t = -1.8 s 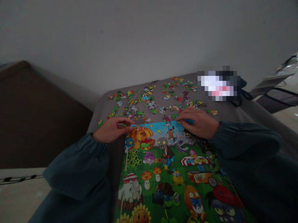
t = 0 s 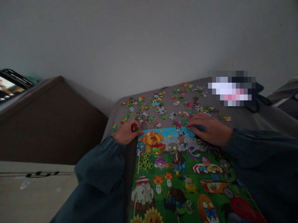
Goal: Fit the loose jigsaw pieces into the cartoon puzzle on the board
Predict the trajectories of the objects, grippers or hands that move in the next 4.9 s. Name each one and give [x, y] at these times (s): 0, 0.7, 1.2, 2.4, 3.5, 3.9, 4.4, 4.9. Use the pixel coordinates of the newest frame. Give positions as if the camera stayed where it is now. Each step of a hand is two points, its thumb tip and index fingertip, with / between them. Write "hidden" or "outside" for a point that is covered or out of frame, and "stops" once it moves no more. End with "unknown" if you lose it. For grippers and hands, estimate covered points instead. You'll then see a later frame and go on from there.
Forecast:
red and green jigsaw piece: hidden [121, 122] [120, 122] hidden [158, 145] stops
left hand: [144, 131]/[139, 129] [120, 115]/[118, 111] [121, 119]/[119, 116] [170, 200]/[170, 189] [174, 191]/[165, 177] [173, 189]/[164, 176] [170, 188]/[162, 176] [169, 191]/[162, 174]

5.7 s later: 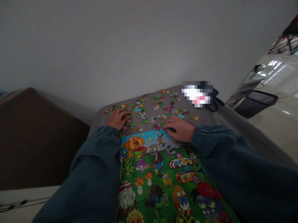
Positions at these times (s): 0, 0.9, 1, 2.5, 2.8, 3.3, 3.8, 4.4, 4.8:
dark multicolored jigsaw piece: hidden hidden hidden hidden [128, 128] [124, 129] [140, 131] [173, 131] [173, 132]
left hand: [129, 115]/[127, 110] [138, 158]/[134, 151] [138, 158]/[134, 150] [130, 128]/[130, 120] [125, 129]/[124, 125] [122, 126]/[121, 126] [136, 131]/[136, 131] [150, 146]/[153, 140] [151, 150]/[156, 145]
right hand: [166, 129]/[162, 131] [167, 129]/[163, 132] [167, 130]/[163, 132] [167, 130]/[163, 131] [167, 127]/[163, 129] [168, 127]/[164, 129] [165, 129]/[160, 129] [173, 137]/[171, 136] [176, 149]/[173, 148]

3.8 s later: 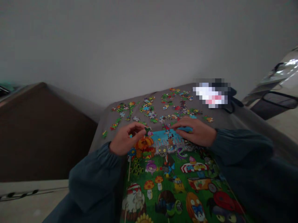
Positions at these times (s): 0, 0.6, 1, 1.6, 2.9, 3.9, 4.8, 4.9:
dark multicolored jigsaw piece: [148, 131] [183, 133] stops
left hand: [145, 131]/[144, 131] [160, 148]/[162, 142] [160, 152]/[164, 147] stops
right hand: [175, 131]/[169, 130] [184, 140]/[181, 138] [187, 153]/[183, 151] [187, 152]/[183, 149] [184, 151]/[185, 149] [171, 118]/[165, 115] [180, 115]/[174, 115] [180, 115]/[175, 115]

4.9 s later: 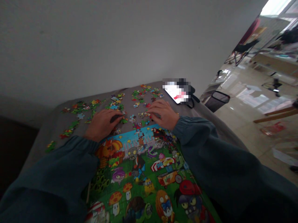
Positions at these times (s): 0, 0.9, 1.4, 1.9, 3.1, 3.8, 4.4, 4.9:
blue and gray jigsaw piece: [122, 115] [126, 115] [149, 134] [146, 140] [147, 140] [148, 143] [149, 141] [146, 146]
left hand: [122, 118]/[122, 115] [129, 120]/[124, 115] [147, 142]/[149, 132] [142, 147]/[146, 139] [138, 158]/[143, 149] stops
right hand: [151, 114]/[146, 115] [147, 117]/[142, 113] [146, 142]/[142, 139] [147, 146]/[142, 142] [150, 145]/[146, 141] [151, 144]/[147, 143] [152, 145]/[148, 141] [151, 147]/[146, 146]

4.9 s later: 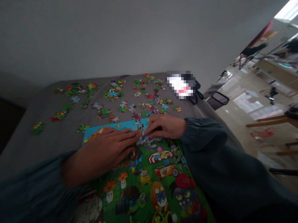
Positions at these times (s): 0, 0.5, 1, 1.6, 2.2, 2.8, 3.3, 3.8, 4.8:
blue and gray jigsaw piece: [144, 137] [145, 134] [146, 133] stops
red and purple jigsaw piece: [137, 117] [137, 117] [137, 117] [137, 117] [136, 114] [155, 101] [165, 121] [194, 206] hidden
right hand: [149, 138]/[144, 137] [149, 140]/[143, 140] [153, 141]/[144, 138] [148, 121]/[142, 119] [137, 115]/[138, 114] [157, 103]/[152, 98] [168, 125]/[163, 123] [201, 214]/[192, 204] [158, 115]/[156, 93]

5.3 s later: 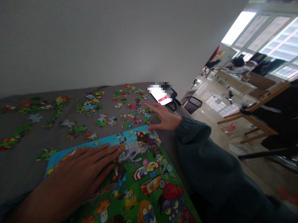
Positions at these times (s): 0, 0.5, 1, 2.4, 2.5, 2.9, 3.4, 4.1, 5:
magenta and gray jigsaw piece: [136, 120] [136, 120] [136, 120] [136, 120] [136, 120] [136, 120] [136, 122] [161, 184] hidden
right hand: [147, 131]/[143, 105] [143, 129]/[140, 107] [145, 122]/[141, 109] [149, 121]/[147, 118] [149, 118]/[146, 115] [146, 120]/[142, 117] [136, 125]/[135, 121] [163, 184]/[163, 177] [169, 201]/[172, 196]

